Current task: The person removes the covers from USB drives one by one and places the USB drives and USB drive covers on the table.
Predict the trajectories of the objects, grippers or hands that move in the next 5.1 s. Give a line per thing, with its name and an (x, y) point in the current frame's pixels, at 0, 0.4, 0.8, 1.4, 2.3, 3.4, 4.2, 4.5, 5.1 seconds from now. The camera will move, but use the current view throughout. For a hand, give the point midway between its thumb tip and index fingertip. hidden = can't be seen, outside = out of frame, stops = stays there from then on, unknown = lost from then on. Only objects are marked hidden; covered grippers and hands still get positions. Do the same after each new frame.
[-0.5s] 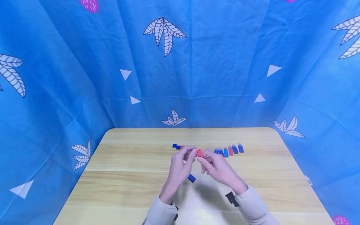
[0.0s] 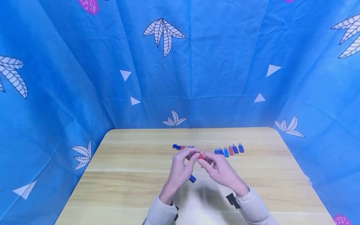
red USB drive: (201, 156) (203, 154) (205, 153) (203, 155) (213, 172) hidden (211, 152) stops
red USB cap: hidden (210, 154) (208, 151) (201, 151) hidden (179, 154) (197, 149) stops
left hand: (198, 154) (196, 156) (198, 160) (199, 163) (154, 141) (178, 155) (195, 151) stops
right hand: (197, 164) (199, 158) (199, 158) (198, 162) (210, 179) (210, 156) (210, 165) stops

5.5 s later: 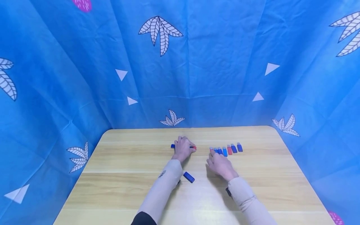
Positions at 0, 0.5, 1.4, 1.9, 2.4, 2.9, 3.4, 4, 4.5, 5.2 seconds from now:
dark blue USB drive: (190, 178) (189, 179) (199, 152) (196, 161) (206, 167) (212, 148) (206, 153) stops
dark blue USB cap: (186, 174) (185, 174) (197, 148) (194, 158) hidden hidden hidden (185, 146) (198, 141) (199, 151)
left hand: (193, 149) (189, 146) (185, 149) (194, 157) unknown
right hand: (206, 157) (188, 177) (195, 158) (192, 167) (204, 172) (210, 154) (207, 158) (211, 152) (219, 152) (222, 160)

